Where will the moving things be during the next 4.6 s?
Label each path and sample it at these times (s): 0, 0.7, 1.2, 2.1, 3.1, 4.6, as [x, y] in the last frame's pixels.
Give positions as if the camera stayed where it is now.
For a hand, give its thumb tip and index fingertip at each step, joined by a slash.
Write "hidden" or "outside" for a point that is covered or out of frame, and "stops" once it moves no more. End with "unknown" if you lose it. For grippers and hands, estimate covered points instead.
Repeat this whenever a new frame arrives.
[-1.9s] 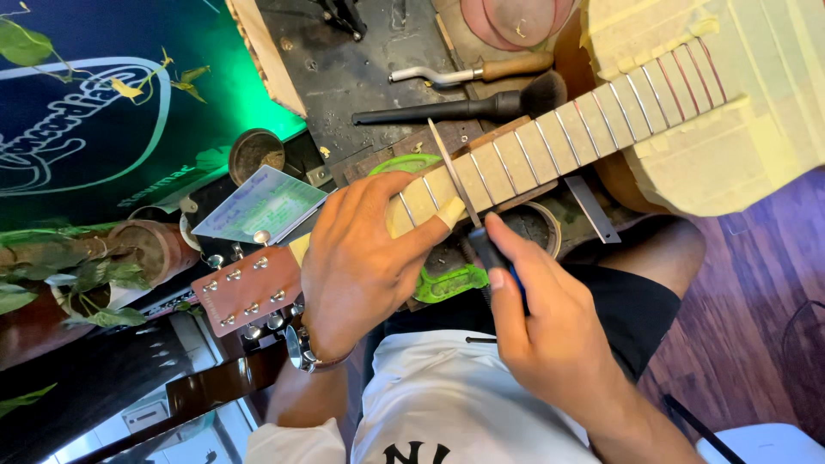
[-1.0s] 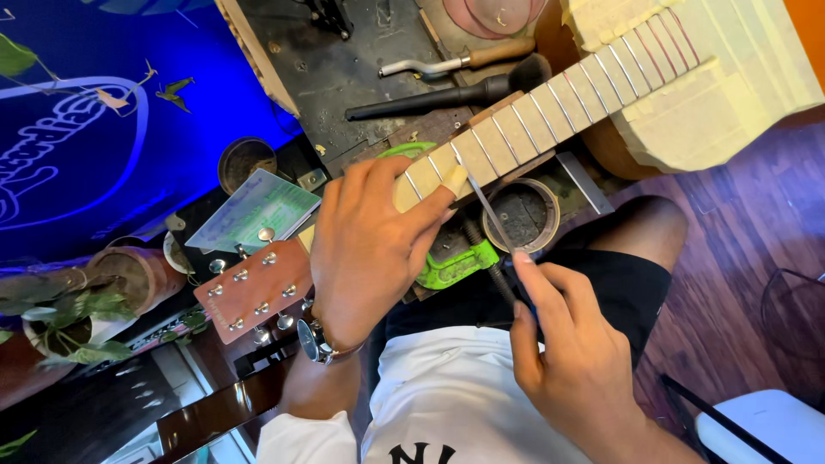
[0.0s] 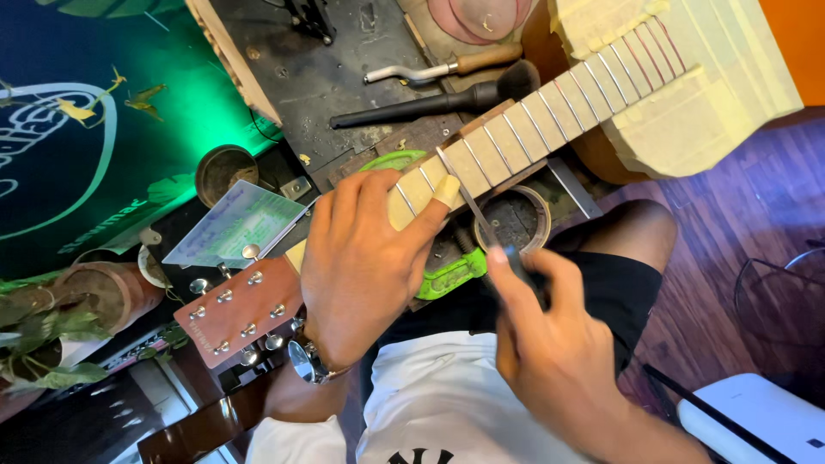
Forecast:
metal file with black and blue handle: [491, 238] [506, 263] [500, 250] [583, 252] [517, 258] [502, 266]
left hand: [431, 222]/[442, 198] [427, 223]/[439, 202] [435, 213]/[437, 199] [454, 210]/[402, 151] [436, 209]/[437, 206] [418, 211]/[447, 201]
right hand: [518, 306]/[495, 256] [529, 334]/[516, 282] [520, 318]/[511, 264] [600, 311]/[609, 264] [545, 312]/[544, 265] [526, 323]/[520, 280]

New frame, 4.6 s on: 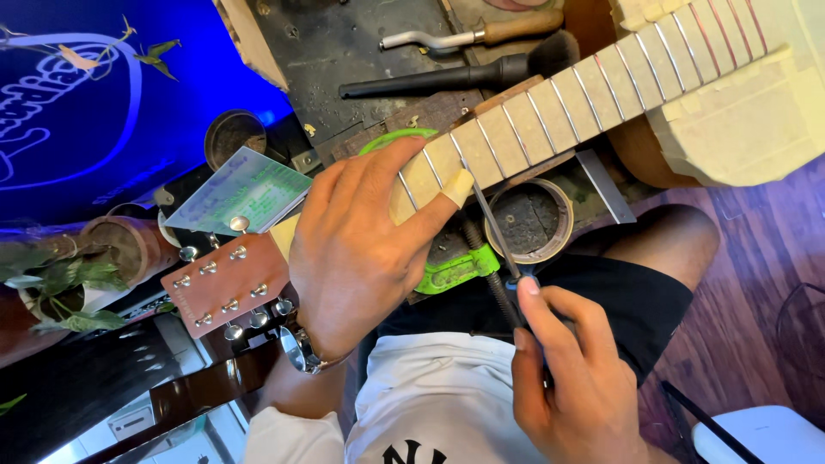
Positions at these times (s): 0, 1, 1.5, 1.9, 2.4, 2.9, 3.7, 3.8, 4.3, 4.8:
metal file with black and blue handle: [512, 268] [511, 261] [571, 213] [529, 248] [526, 223] [540, 255] [528, 228] [502, 177] [528, 228] [524, 208]
left hand: [421, 198]/[453, 191] [421, 208]/[448, 187] [444, 198]/[431, 193] [402, 224]/[461, 190] [416, 225]/[466, 181] [419, 227]/[472, 176] [417, 220]/[471, 174] [415, 220]/[465, 172] [416, 216]/[467, 176] [420, 221]/[470, 168]
right hand: [531, 334]/[529, 287] [533, 339]/[514, 280] [577, 281]/[590, 230] [547, 309]/[543, 265] [539, 286]/[539, 233] [552, 320]/[555, 267] [540, 286]/[537, 238] [516, 259]/[510, 190] [542, 300]/[546, 238] [539, 271]/[542, 212]

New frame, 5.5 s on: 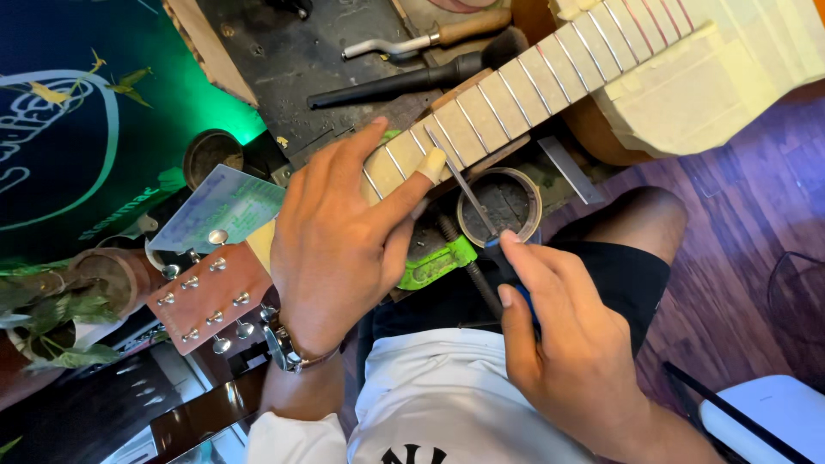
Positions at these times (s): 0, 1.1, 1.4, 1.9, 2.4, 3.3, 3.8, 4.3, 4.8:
metal file with black and blue handle: [491, 231] [498, 232] [505, 244] [507, 249] [510, 252] [472, 188] [467, 160] [576, 234] [517, 228]
left hand: [409, 203]/[422, 182] [395, 213]/[432, 173] [394, 214]/[433, 172] [396, 211]/[434, 170] [390, 218]/[435, 174] [391, 223]/[432, 172] [396, 214]/[431, 167] [415, 197]/[443, 160] [423, 209]/[420, 172]
right hand: [515, 288]/[512, 239] [526, 290]/[523, 239] [533, 306]/[529, 257] [536, 312]/[532, 260] [538, 320]/[513, 270] [515, 268]/[472, 202] [491, 235]/[478, 172] [608, 293]/[609, 241] [555, 285]/[539, 226]

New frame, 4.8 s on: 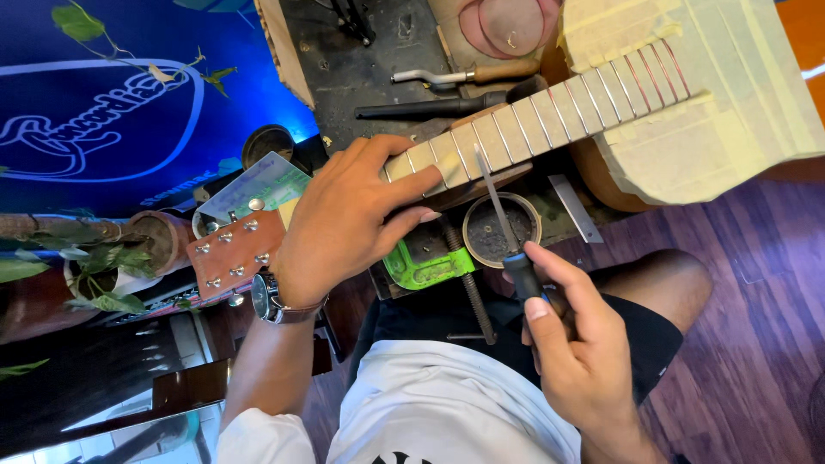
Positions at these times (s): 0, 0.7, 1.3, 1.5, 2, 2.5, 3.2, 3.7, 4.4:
metal file with black and blue handle: [512, 244] [477, 195] [488, 227] [472, 182] [469, 178] [484, 186] [502, 259] [503, 261] [484, 184]
left hand: [431, 211]/[433, 178] [410, 202]/[440, 184] [404, 213]/[442, 181] [407, 211]/[440, 180] [404, 211]/[438, 176] [407, 212]/[437, 180] [392, 207]/[445, 183] stops
right hand: [537, 300]/[533, 246] [495, 253]/[487, 200] [503, 289]/[498, 239] [492, 243]/[487, 189] [488, 239]/[482, 184] [503, 242]/[502, 188] [528, 317]/[522, 267] [529, 314]/[521, 267] [509, 236]/[505, 188]

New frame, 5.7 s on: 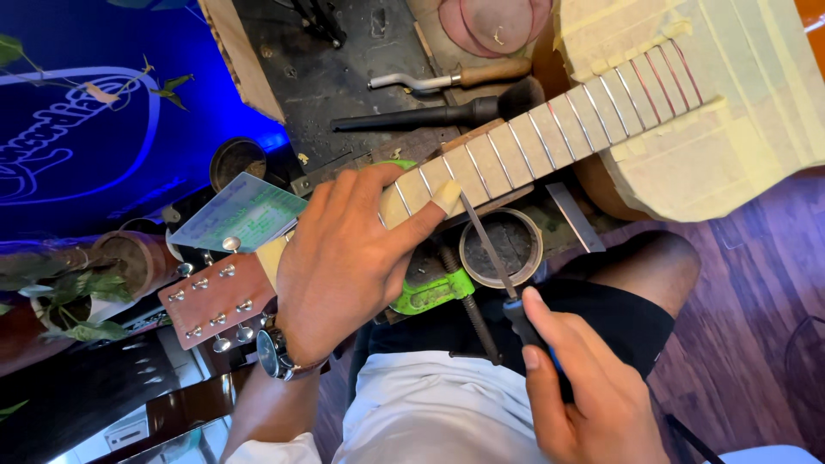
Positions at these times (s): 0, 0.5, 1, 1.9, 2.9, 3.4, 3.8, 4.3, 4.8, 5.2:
metal file with black and blue handle: [509, 289] [498, 266] [480, 236] [466, 207] [492, 279] [470, 214] [468, 209] [502, 287] [493, 259] [487, 248]
left hand: [402, 239]/[437, 203] [400, 242]/[436, 205] [398, 251]/[433, 210] [396, 242]/[434, 206] [419, 229]/[426, 209] [401, 235]/[432, 206] [403, 237]/[434, 206] [389, 247]/[435, 210] stops
right hand: [540, 350]/[533, 293] [524, 327]/[518, 275] [498, 298]/[491, 241] [495, 263]/[489, 207] [509, 340]/[510, 293] [487, 275]/[485, 217] [483, 271]/[481, 213] [522, 354]/[518, 302] [508, 326]/[493, 272] [500, 309]/[499, 255]

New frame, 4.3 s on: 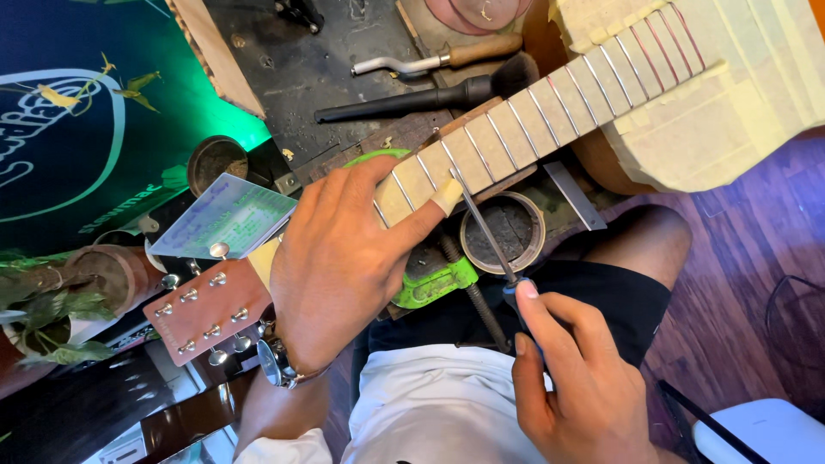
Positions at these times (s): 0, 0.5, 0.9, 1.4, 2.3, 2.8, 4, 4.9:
metal file with black and blue handle: [509, 273] [500, 245] [494, 234] [514, 270] [520, 280] [508, 262] [517, 258] [505, 219]
left hand: [390, 241]/[436, 199] [395, 239]/[440, 191] [396, 240]/[437, 198] [396, 242]/[439, 196] [392, 240]/[436, 192] [392, 231]/[435, 193] [422, 217]/[433, 206] [425, 212]/[424, 206]
right hand: [534, 340]/[527, 287] [519, 312]/[501, 258] [511, 296]/[507, 241] [539, 332]/[535, 283] [543, 352]/[526, 298] [528, 329]/[517, 273] [560, 315]/[546, 261] [545, 275]/[530, 223]

